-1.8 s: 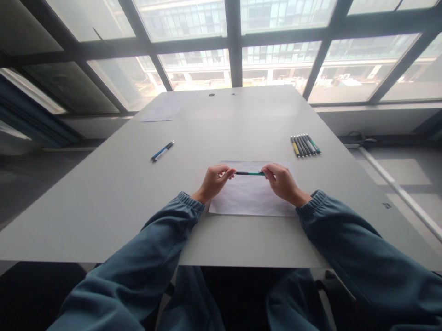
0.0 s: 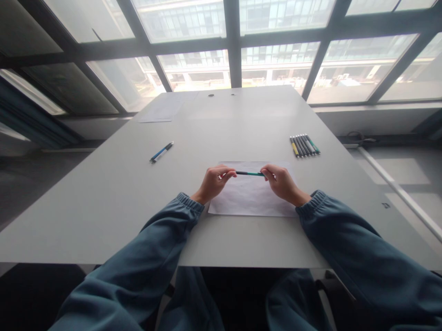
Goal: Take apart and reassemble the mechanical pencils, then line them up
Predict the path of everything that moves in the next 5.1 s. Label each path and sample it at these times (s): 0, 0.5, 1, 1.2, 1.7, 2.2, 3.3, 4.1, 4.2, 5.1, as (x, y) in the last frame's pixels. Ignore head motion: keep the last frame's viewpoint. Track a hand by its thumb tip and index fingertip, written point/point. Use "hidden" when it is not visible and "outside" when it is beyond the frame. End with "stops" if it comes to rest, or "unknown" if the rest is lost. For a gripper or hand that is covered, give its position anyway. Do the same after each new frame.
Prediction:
green mechanical pencil with black grip: (250, 174) (250, 173) (255, 170) (267, 166) (285, 174) (285, 177) (279, 171) (273, 177) (273, 178) (270, 173)
left hand: (236, 172)/(237, 177) (236, 171)/(236, 172) (239, 176)/(238, 179) (235, 173)/(238, 181) (231, 167)/(235, 174) (231, 167)/(234, 174) (237, 181)/(242, 174) (236, 181)/(241, 174) (237, 181)/(242, 174) (235, 171)/(238, 165)
right hand: (263, 170)/(264, 178) (262, 171)/(261, 177) (269, 162)/(266, 164) (284, 152)/(279, 159) (301, 146)/(296, 166) (290, 150)/(281, 154) (262, 171)/(260, 169) (256, 182)/(263, 185) (256, 182)/(263, 185) (262, 171)/(265, 173)

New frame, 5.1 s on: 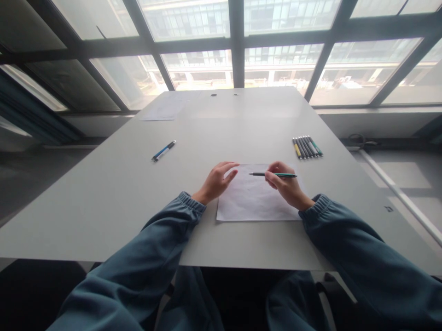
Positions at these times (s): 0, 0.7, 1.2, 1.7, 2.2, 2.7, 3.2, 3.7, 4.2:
green mechanical pencil with black grip: (273, 175) (256, 169) (254, 170) (251, 168) (249, 169) (291, 148) stops
left hand: (238, 172)/(240, 166) (241, 174)/(240, 172) (241, 174)/(240, 173) (235, 171)/(236, 169) (230, 164)/(229, 155) (229, 167)/(232, 163) (229, 168)/(233, 168) (231, 169)/(235, 169) (232, 169)/(236, 170)
right hand: (266, 173)/(268, 174) (273, 163)/(267, 163) (272, 165)/(265, 163) (272, 166)/(270, 168) (269, 176)/(268, 181) (300, 157)/(300, 161) stops

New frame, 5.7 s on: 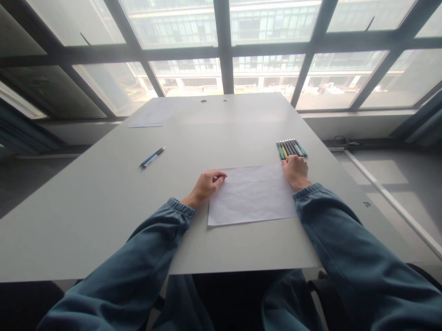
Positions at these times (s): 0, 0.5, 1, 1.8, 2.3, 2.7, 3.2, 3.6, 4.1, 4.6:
clear mechanical pencil with black grip: (154, 158) (154, 158) (154, 158) (154, 158) (149, 160) (150, 161) (190, 154) (220, 172) (236, 173) (237, 170)
left hand: (224, 178)/(227, 178) (224, 179)/(226, 178) (227, 184)/(228, 180) (168, 158)/(170, 154) (149, 161)/(149, 163) (154, 163)/(154, 163) (191, 157)/(190, 156) (230, 175)/(229, 173) (220, 175)/(221, 172) (220, 174)/(220, 171)
right hand: (284, 161)/(285, 164) (273, 166)/(274, 168) (256, 189)/(251, 184) (254, 185)/(250, 181) (253, 185)/(250, 183) (253, 184)/(250, 183) (252, 183)/(248, 182) (242, 185)/(239, 186) (256, 174)/(253, 175) (256, 171)/(257, 170)

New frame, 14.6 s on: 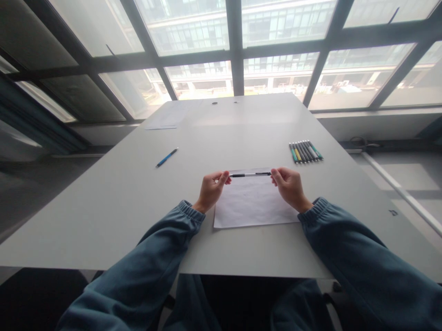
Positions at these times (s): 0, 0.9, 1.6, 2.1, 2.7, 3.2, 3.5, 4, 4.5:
right hand: (272, 169)/(272, 182) (273, 168)/(274, 183) (273, 168)/(274, 183) (273, 168)/(273, 183) (267, 174)/(266, 174) (266, 174)/(265, 176) (268, 172)/(268, 181) stops

